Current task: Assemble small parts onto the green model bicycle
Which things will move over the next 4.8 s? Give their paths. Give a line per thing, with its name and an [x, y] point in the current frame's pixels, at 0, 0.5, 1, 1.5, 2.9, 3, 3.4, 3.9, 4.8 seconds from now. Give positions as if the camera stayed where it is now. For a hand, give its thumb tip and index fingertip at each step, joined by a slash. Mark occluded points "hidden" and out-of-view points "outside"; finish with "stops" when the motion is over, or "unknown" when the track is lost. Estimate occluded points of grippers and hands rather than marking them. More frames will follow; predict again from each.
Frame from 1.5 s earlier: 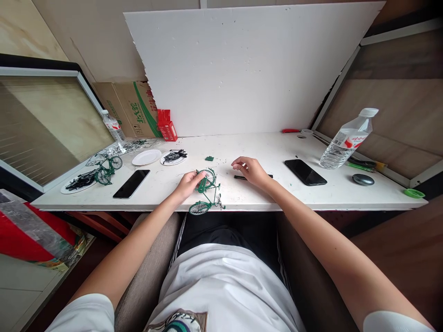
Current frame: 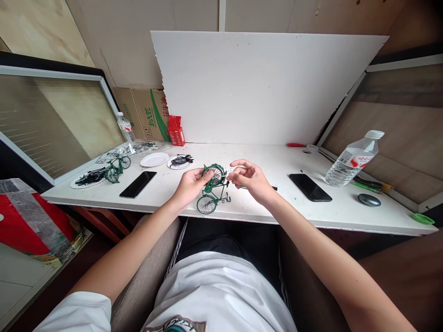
green model bicycle: [213, 189] [212, 187] [213, 188] [214, 190] [216, 202] [216, 202] [214, 201] stops
left hand: [216, 171]/[216, 173] [220, 180]/[216, 178] [222, 184]/[220, 181] [221, 184]/[218, 177] [224, 183]/[223, 181] [224, 184]/[224, 180] [220, 181]/[225, 181] stops
right hand: [230, 174]/[231, 167] [226, 178]/[228, 169] [226, 177]/[231, 167] [226, 181]/[232, 168] [226, 176]/[223, 174] [226, 177]/[224, 173] [227, 176]/[225, 174] [225, 177]/[222, 176] [225, 178]/[221, 178]

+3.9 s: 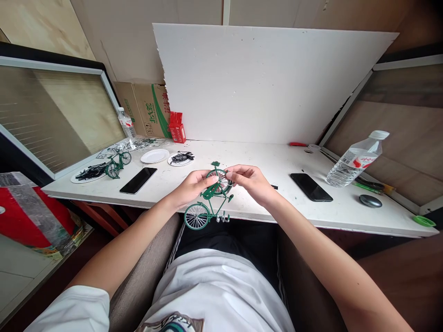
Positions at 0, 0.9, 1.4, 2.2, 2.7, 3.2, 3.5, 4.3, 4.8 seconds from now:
left hand: [220, 177]/[224, 181] [222, 177]/[225, 182] [223, 179]/[226, 183] [215, 172]/[217, 179] [216, 174]/[216, 181] [216, 173]/[215, 181] [215, 174]/[214, 180] [219, 176]/[219, 183] [222, 179]/[219, 186]
right hand: [226, 174]/[223, 174] [226, 175]/[222, 176] [228, 177]/[223, 178] [235, 176]/[233, 176] [233, 180]/[231, 182] [235, 180]/[230, 181] [236, 180]/[232, 183] [230, 171]/[228, 171] [224, 179]/[220, 180]

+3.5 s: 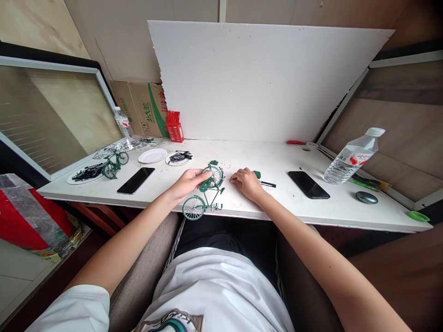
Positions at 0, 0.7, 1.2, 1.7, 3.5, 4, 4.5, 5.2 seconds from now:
green model bicycle: [205, 192] [207, 196] [207, 198] [208, 200] [207, 199] [209, 201] stops
left hand: [213, 173]/[212, 179] [217, 175]/[217, 182] [219, 178]/[217, 185] [219, 180]/[213, 187] [220, 179]/[219, 184] [221, 181]/[221, 185] stops
right hand: [234, 179]/[231, 182] [228, 169]/[226, 170] [222, 178]/[218, 179] [222, 179]/[219, 180] [220, 181]/[220, 182] [220, 182]/[220, 181] [221, 182]/[222, 177] [221, 181]/[222, 178]

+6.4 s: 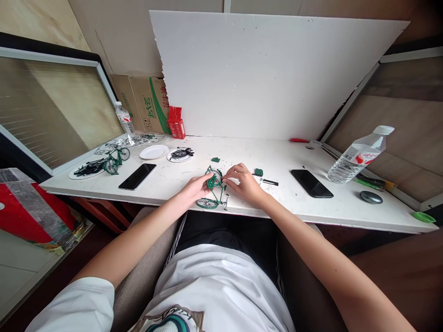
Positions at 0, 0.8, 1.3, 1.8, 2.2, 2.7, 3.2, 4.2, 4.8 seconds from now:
green model bicycle: [213, 189] [216, 186] [209, 167] [219, 166] [195, 162] [195, 162] [192, 164] [196, 168] [194, 168]
left hand: [215, 173]/[214, 174] [215, 172]/[214, 173] [223, 158]/[217, 155] [218, 172]/[222, 168] [207, 154]/[204, 149] [197, 146]/[195, 152] [190, 148]/[188, 154] [194, 153]/[192, 154] [193, 154]/[192, 156]
right hand: [225, 180]/[221, 181] [224, 179]/[221, 179] [228, 179]/[224, 176] [236, 174]/[233, 172] [231, 177]/[226, 176] [229, 163]/[224, 163] [232, 162]/[225, 162] [212, 171]/[209, 173] [209, 173]/[208, 175]

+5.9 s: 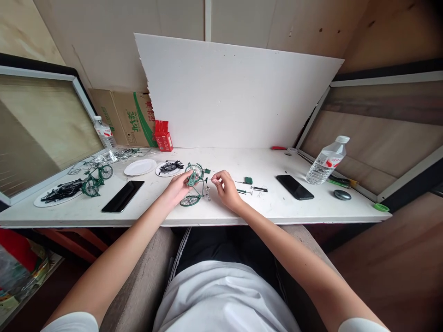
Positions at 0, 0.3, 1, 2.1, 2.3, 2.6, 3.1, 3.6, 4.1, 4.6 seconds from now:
green model bicycle: [195, 184] [204, 190] [210, 204] [207, 203] [207, 203] [207, 203] [209, 204] [211, 203] [215, 205] [216, 205]
left hand: [195, 171]/[192, 171] [205, 172]/[203, 174] [216, 182]/[215, 186] [217, 182]/[212, 190] [215, 181]/[211, 189] [216, 181]/[211, 189] [215, 183]/[212, 188] [214, 180]/[215, 186] stops
right hand: [214, 178]/[214, 182] [221, 170]/[219, 172] [224, 174]/[219, 180] [223, 177]/[218, 183] [220, 177]/[217, 182] [222, 176]/[217, 183] [221, 175]/[218, 179] [220, 176]/[218, 180] [218, 178]/[216, 180] [218, 178]/[216, 182]

